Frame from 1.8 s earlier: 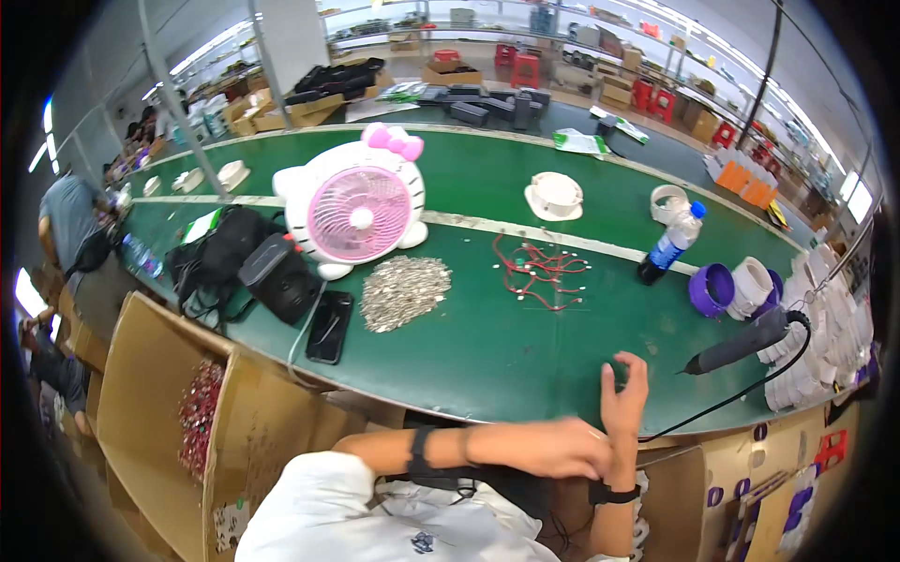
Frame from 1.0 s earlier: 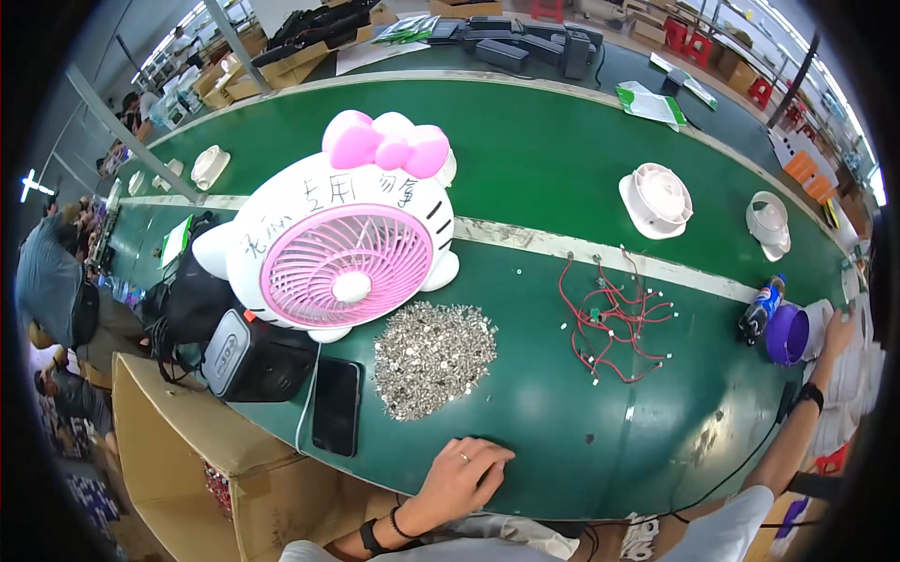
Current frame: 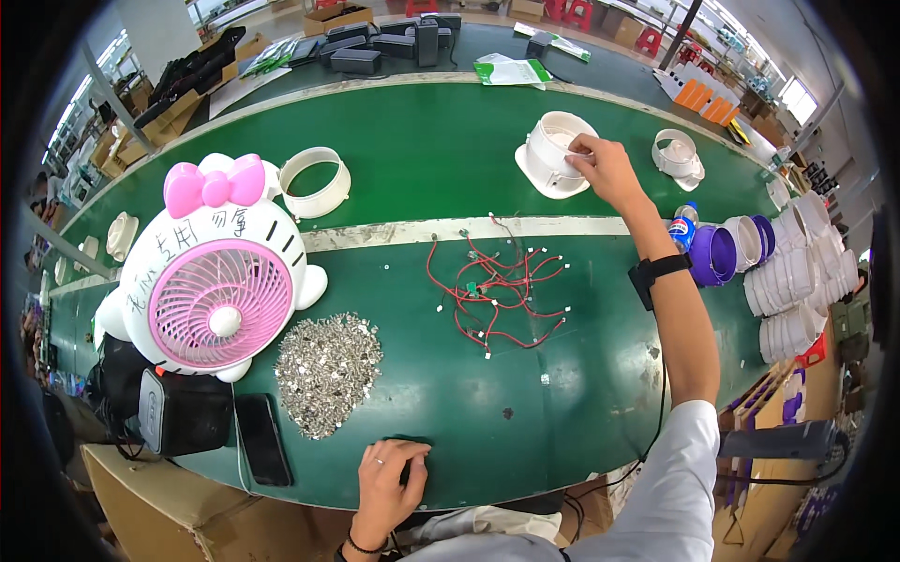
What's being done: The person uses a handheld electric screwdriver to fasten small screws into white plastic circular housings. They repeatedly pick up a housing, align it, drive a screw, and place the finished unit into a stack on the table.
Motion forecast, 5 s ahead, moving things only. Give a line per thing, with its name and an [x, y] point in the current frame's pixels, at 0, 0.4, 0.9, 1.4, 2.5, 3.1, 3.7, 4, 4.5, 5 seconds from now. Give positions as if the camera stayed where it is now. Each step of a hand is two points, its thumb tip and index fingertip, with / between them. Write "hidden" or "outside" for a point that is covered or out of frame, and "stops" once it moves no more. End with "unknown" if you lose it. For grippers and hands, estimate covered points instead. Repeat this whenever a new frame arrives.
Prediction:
white plastic ring housing: [562, 143] [573, 147] [673, 192] stops
Pepsi bottle: [682, 229] [682, 229] [676, 230] [756, 258] [757, 305] stops
white plastic ring housing: [315, 183] [315, 183] [315, 183] [315, 183] [408, 167] [491, 446] [508, 427] stops
white plastic fan blade: hidden [295, 191] [295, 191] [295, 191] [295, 191] [295, 191] [295, 191] [295, 191] [405, 141] hidden
dark electric screwdriver: [773, 443] [773, 443] [773, 443] [773, 443] [773, 443] [773, 443] [773, 443] [765, 435] [779, 469] [751, 445]
left hand: [420, 459]/[425, 449] [420, 459]/[426, 450] [419, 457]/[425, 449] [415, 455]/[421, 448] [421, 458]/[425, 448] [488, 492]/[501, 473] [524, 474]/[527, 463] [476, 260]/[467, 226] [406, 156]/[392, 142] [722, 553]/[736, 541]
right hand: [570, 158]/[573, 151] [585, 161]/[590, 149] [659, 232]/[691, 209] [727, 254]/[765, 255] [406, 190]/[401, 171] [533, 432]/[563, 433] [720, 478]/[733, 492] [745, 406]/[781, 397] [746, 409]/[769, 381] [726, 382]/[749, 364]

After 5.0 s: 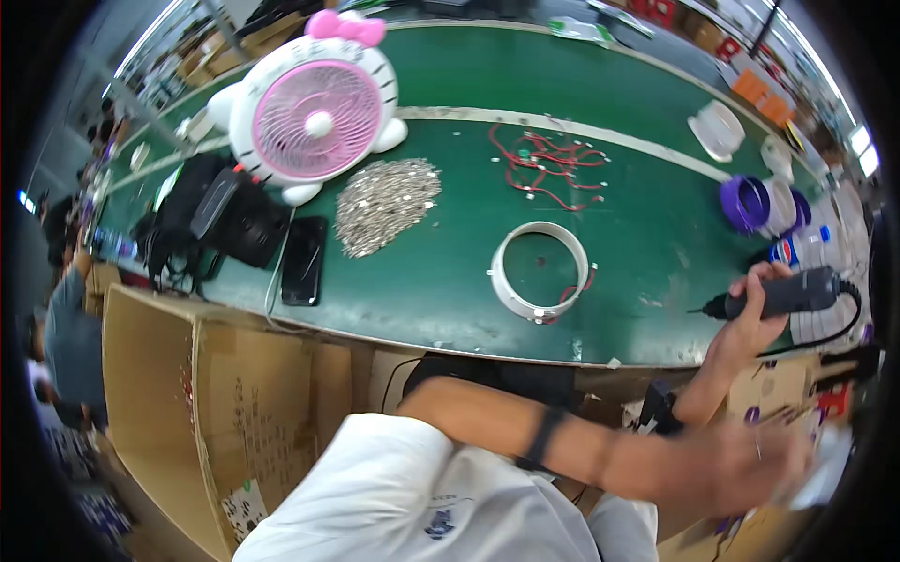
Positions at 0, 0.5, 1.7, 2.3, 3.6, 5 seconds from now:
dark electric screwdriver: [778, 295] [725, 287] [589, 255] [644, 281] [598, 272] [711, 292]
left hand: [752, 478]/[771, 456] [545, 329]/[553, 305] [555, 329]/[562, 312] [540, 315]/[544, 302] [538, 327]/[545, 304] [536, 299]/[537, 282]
right hand: [751, 273]/[772, 260] [709, 271]/[730, 240] [613, 269]/[625, 257] [730, 268]/[687, 244] [578, 262]/[606, 253] [717, 261]/[703, 239]

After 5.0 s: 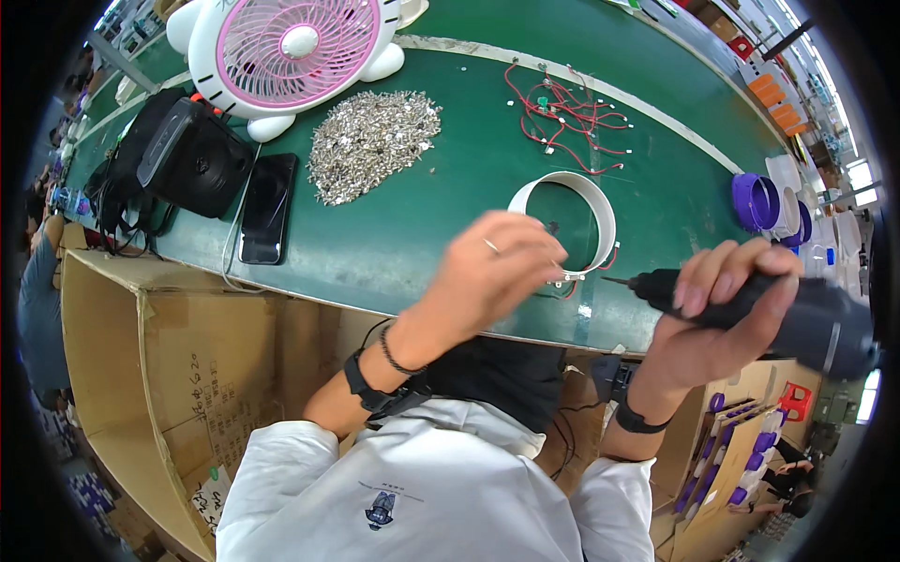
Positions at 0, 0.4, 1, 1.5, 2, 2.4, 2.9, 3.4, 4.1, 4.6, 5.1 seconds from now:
white plastic ring housing: [562, 226] [568, 228] [715, 178] [552, 17] outside outside outside outside stops
dark electric screwdriver: [764, 311] [814, 284] stops
left hand: [549, 272]/[555, 255] [518, 296]/[542, 256] [555, 151]/[554, 124] [568, 249]/[552, 239] [572, 237]/[561, 231] [573, 237]/[563, 231] [572, 235]/[558, 230] [565, 229]/[557, 227] [563, 226]/[557, 231] [574, 233]/[549, 232] [572, 233]/[559, 230]
right hand: [789, 288]/[771, 255] [614, 273]/[664, 241] [689, 229]/[705, 220] [561, 61]/[587, 53] outside [482, 6]/outside [501, 17]/[516, 8] [505, 49]/[530, 32] [570, 78]/[579, 55] [490, 45]/[503, 39] [379, 22]/[379, 11]

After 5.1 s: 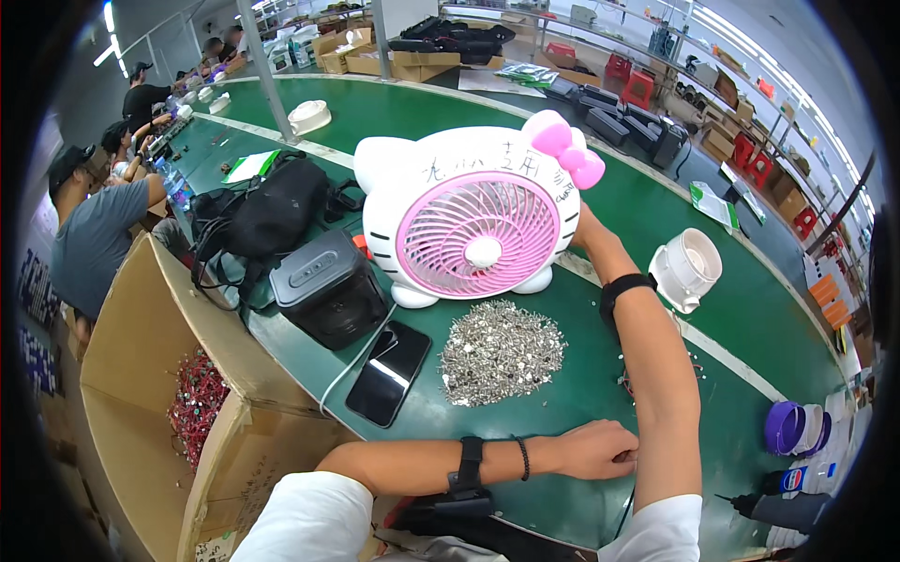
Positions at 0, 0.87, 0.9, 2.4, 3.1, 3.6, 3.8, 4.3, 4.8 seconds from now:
dark electric screwdriver: [787, 510] [787, 510] [787, 510] [693, 531] [698, 535] [710, 540] [700, 534] [692, 531] [690, 530]
white plastic ring housing: hidden [636, 486] [634, 482] [624, 462] [623, 462] [631, 469] [626, 467] stops
left hand: [629, 468]/[620, 462] [606, 507]/[626, 492] [603, 507]/[620, 494] [591, 515]/[604, 500] [597, 517]/[610, 503] [629, 481]/[639, 475] [629, 435]/[634, 445] [590, 503]/[601, 490] [590, 504]/[599, 491]
right hand: [534, 211]/[536, 195] [679, 504]/[682, 503] [679, 509]/[685, 505] [722, 529]/[706, 513] [722, 534]/[700, 519] [751, 546]/[722, 526] [733, 533]/[702, 512] [727, 527]/[697, 506] [722, 532]/[694, 510]

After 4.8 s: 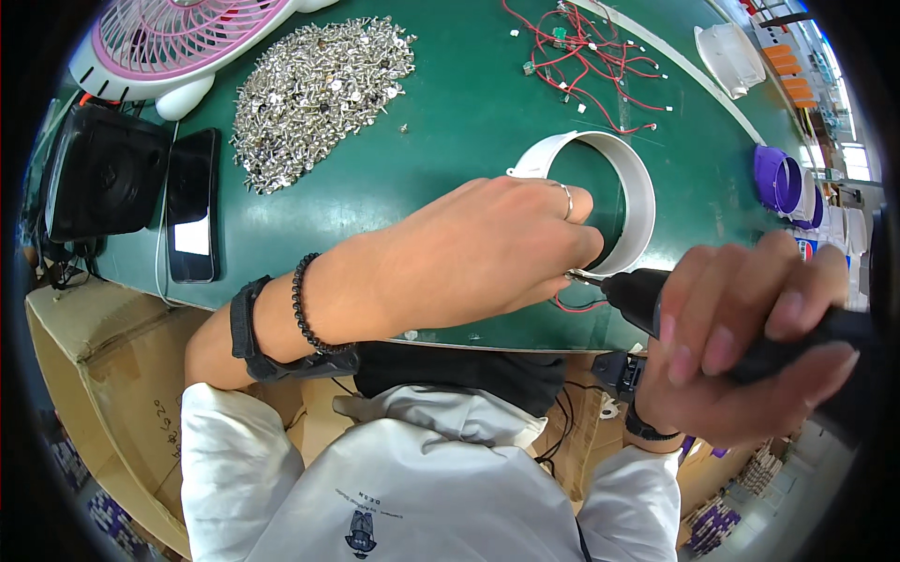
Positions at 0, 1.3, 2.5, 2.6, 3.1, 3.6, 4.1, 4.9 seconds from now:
white plastic fan blade: hidden outside outside outside outside outside [672, 465] hidden
left hand: [553, 283]/[560, 259] [533, 286]/[562, 267] outside outside outside outside [614, 445]/[630, 443] [548, 295]/[583, 274]
right hand: [846, 381]/[786, 309] [581, 271]/[627, 211] [560, 279]/[600, 261] [558, 283]/[596, 257] [556, 272]/[589, 248] [544, 265]/[586, 230] [538, 266]/[585, 226] [587, 282]/[641, 228]

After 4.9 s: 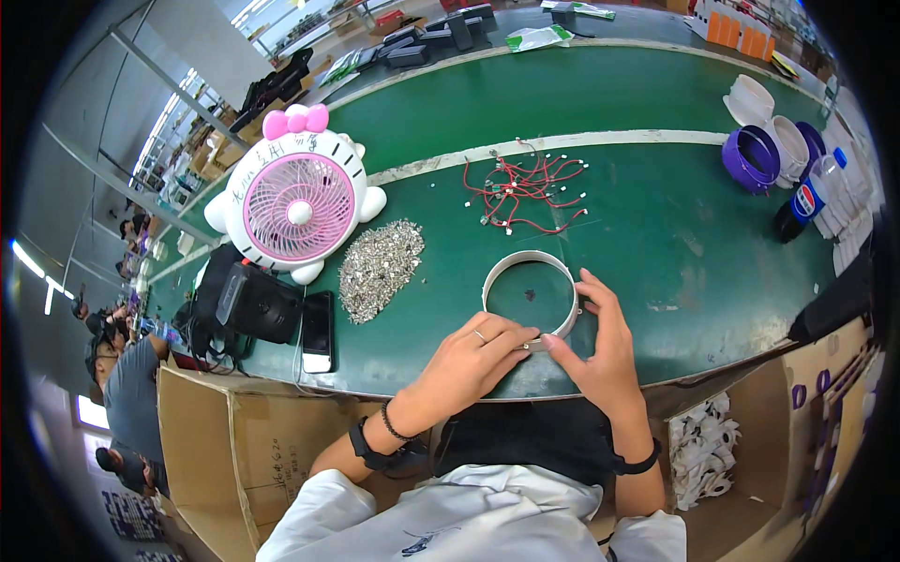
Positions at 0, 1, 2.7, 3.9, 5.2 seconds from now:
white plastic ring housing: [530, 298] [458, 181] [387, 129] [419, 115] [463, 104]
left hand: [524, 355]/[536, 333] [552, 457]/[562, 447] [576, 482]/[586, 474] [574, 477]/[581, 470] [578, 470]/[583, 464]
right hand: [548, 339]/[578, 288] [470, 237]/[479, 215] [395, 132]/[394, 122] [433, 119]/[425, 112] [457, 93]/[450, 70]

